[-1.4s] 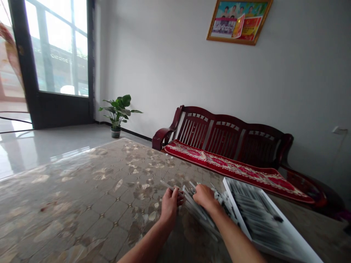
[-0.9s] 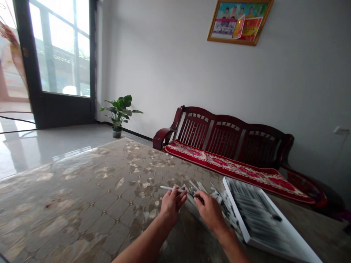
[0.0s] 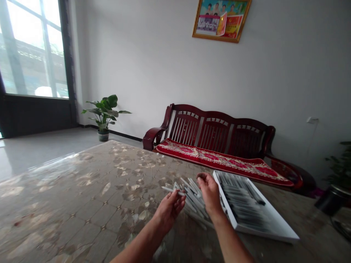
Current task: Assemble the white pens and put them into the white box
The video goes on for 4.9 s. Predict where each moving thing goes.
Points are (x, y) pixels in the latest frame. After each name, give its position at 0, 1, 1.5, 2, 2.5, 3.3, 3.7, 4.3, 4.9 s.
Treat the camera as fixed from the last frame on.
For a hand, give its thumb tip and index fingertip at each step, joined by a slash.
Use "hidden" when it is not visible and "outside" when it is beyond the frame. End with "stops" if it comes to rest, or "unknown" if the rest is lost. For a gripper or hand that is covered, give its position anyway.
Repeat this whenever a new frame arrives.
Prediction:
white pen: (173, 191) (173, 193) (176, 195) (177, 197) (181, 196) (184, 194) (177, 192) (176, 194) (179, 193)
left hand: (179, 190)/(179, 192) (180, 192)/(179, 193) (184, 194)/(182, 196) (186, 196)/(184, 197) (192, 201)/(189, 200) (191, 199)/(192, 204) (183, 192)/(181, 193) (185, 195)/(182, 195) (187, 195)/(183, 194)
right hand: (200, 181)/(197, 178) (198, 200)/(192, 199) (193, 200)/(192, 199) (194, 198)/(192, 205) (196, 194)/(194, 209) (213, 203)/(209, 197) (213, 199)/(208, 194) (196, 198)/(198, 198) (197, 198)/(197, 201)

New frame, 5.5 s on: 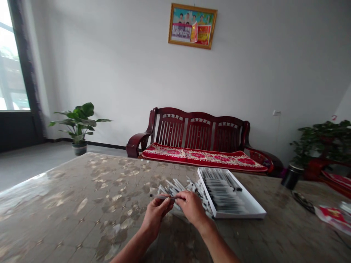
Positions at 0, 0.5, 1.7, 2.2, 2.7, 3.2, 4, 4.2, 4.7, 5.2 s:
white pen: (168, 197) (230, 192) hidden hidden hidden hidden hidden hidden hidden hidden
white pen: hidden hidden hidden (143, 187) (144, 190) (163, 188) (173, 193) (173, 182) (168, 188) (174, 195)
left hand: (171, 198)/(169, 197) (160, 192)/(156, 190) (166, 205)/(175, 198) (152, 186)/(154, 188) (151, 186)/(152, 188) (159, 194)/(162, 191) (166, 198)/(169, 197) (163, 195)/(166, 195) (163, 196)/(166, 193) (167, 200)/(170, 200)
right hand: (176, 199)/(172, 198) (232, 192)/(229, 191) (179, 211)/(178, 213) (172, 190)/(171, 190) (169, 193)/(172, 190) (180, 182)/(178, 183) (185, 185)/(177, 178) (198, 174)/(197, 167) (198, 185)/(195, 185) (203, 199)/(201, 201)

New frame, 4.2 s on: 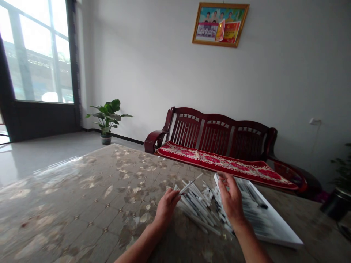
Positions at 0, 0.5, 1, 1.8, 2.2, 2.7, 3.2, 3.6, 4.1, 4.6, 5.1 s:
white pen: (190, 184) (185, 190) (191, 198) (194, 199) (194, 199) (194, 201) (194, 204) (183, 199) (184, 200) (176, 194) (184, 192)
left hand: (180, 196)/(183, 197) (180, 197)/(183, 195) (183, 202)/(186, 202) (184, 203)/(187, 202) (183, 203)/(187, 202) (183, 205)/(189, 203) (185, 205)/(189, 203) (188, 198)/(188, 201) (189, 200)/(188, 203) (183, 194)/(183, 198) (185, 200)/(184, 208)
right hand: (220, 181)/(218, 173) (216, 192)/(212, 191) (221, 209)/(219, 210) (207, 195)/(205, 194) (203, 198)/(202, 196) (203, 199)/(201, 200) (203, 202)/(202, 214) (199, 207)/(195, 213) (197, 204)/(196, 217) (218, 208)/(218, 212) (214, 205)/(211, 203)

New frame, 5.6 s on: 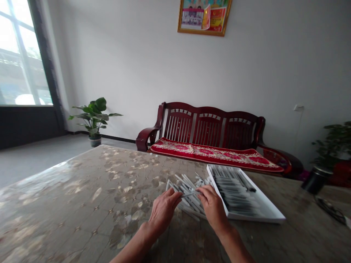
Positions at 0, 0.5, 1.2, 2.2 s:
white pen: (189, 194) (188, 199) (220, 179) hidden
left hand: (180, 199)/(182, 199) (181, 201)/(181, 205) (168, 189)/(169, 179) (170, 196)/(172, 195)
right hand: (200, 193)/(195, 191) (197, 201)/(191, 198) (229, 182)/(223, 180) (200, 202)/(199, 201)

